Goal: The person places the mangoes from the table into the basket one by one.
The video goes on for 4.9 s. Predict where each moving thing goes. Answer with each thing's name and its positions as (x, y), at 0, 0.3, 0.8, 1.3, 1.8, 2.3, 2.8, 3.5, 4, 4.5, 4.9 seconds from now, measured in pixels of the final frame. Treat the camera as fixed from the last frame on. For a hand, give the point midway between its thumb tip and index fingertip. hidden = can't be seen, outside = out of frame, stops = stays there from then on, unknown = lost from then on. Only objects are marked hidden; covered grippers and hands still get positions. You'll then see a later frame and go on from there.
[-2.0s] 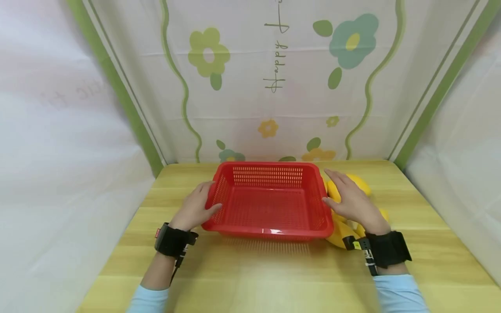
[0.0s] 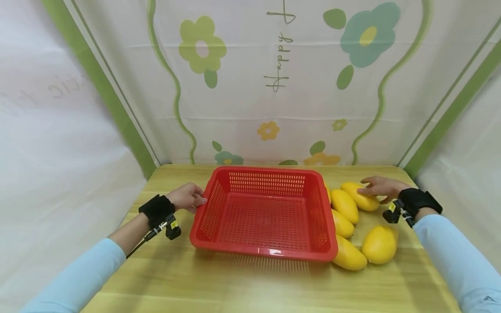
yellow mango: (360, 197) (360, 197) (363, 198) (367, 193) (367, 189) (369, 190) (369, 191) (363, 192) (356, 194) (350, 196) (343, 199)
right hand: (363, 187) (361, 189) (362, 193) (365, 189) (369, 181) (370, 182) (370, 183) (363, 184) (356, 185) (350, 187) (339, 192)

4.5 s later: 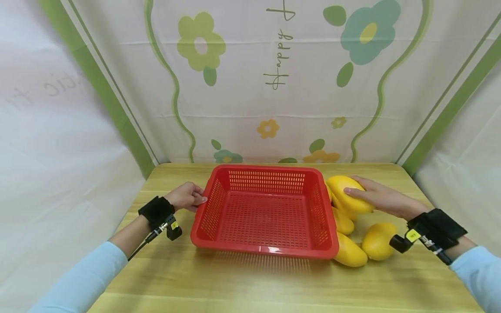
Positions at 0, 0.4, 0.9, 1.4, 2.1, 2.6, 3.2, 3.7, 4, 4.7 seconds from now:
yellow mango: (351, 194) (344, 198) (333, 203) (316, 207) (295, 212) (289, 218) (290, 230) (293, 236) stops
right hand: (351, 185) (340, 190) (328, 196) (311, 200) (289, 211) (280, 219) (282, 228) (283, 235) (283, 236) (293, 223)

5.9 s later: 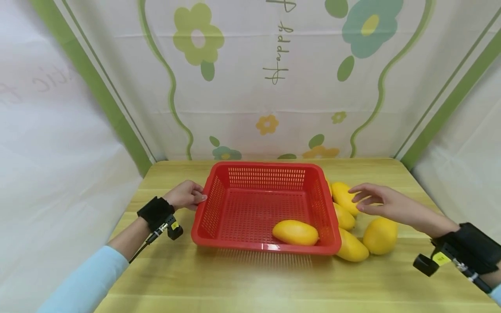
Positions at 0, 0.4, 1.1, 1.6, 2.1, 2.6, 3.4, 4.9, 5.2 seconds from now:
yellow mango: (380, 236) (380, 236) (380, 236) (379, 235) (383, 232) (386, 229) (386, 221) (359, 208) (352, 206)
right hand: (355, 202) (377, 213) (389, 223) (386, 225) unknown

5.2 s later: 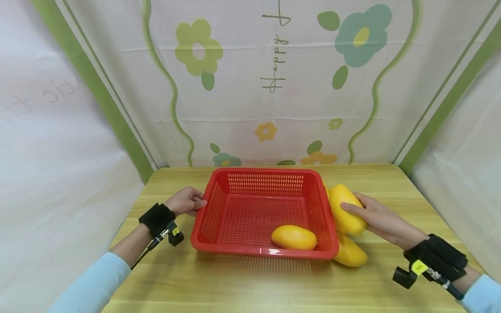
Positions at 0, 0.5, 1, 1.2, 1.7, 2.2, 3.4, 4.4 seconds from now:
yellow mango: (347, 210) (340, 207) (329, 203) (322, 199) (305, 198) (297, 205) (293, 216) (294, 214)
right hand: (343, 203) (335, 200) (322, 197) (315, 194) (298, 192) (290, 202) (285, 214) (296, 198)

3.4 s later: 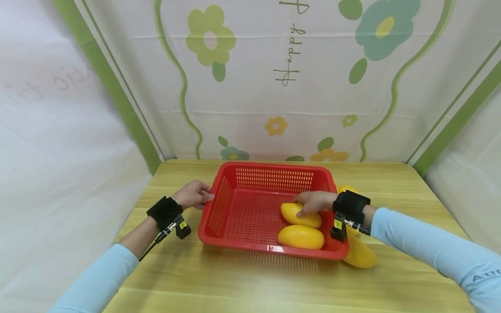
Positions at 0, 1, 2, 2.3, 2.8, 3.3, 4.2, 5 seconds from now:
yellow mango: (348, 191) (348, 191) (348, 191) (348, 191) (359, 205) (357, 204) (369, 197) (372, 197)
right hand: (294, 212) (306, 197) (347, 182) (355, 187) (356, 193) (350, 203) (358, 190) (359, 187)

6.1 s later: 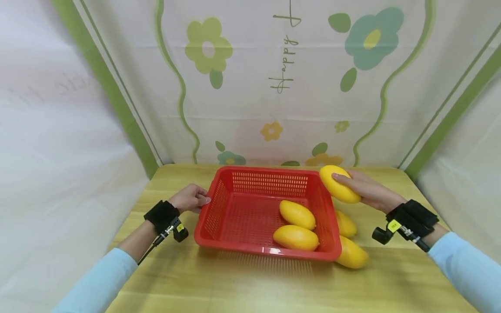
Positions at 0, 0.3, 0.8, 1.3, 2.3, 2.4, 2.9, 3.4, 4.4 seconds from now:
yellow mango: (340, 184) (331, 179) (312, 179) (301, 183) (297, 197) stops
right hand: (334, 178) (324, 174) (302, 173) (293, 178) (290, 192) (290, 192) (291, 197) (296, 197) (309, 183)

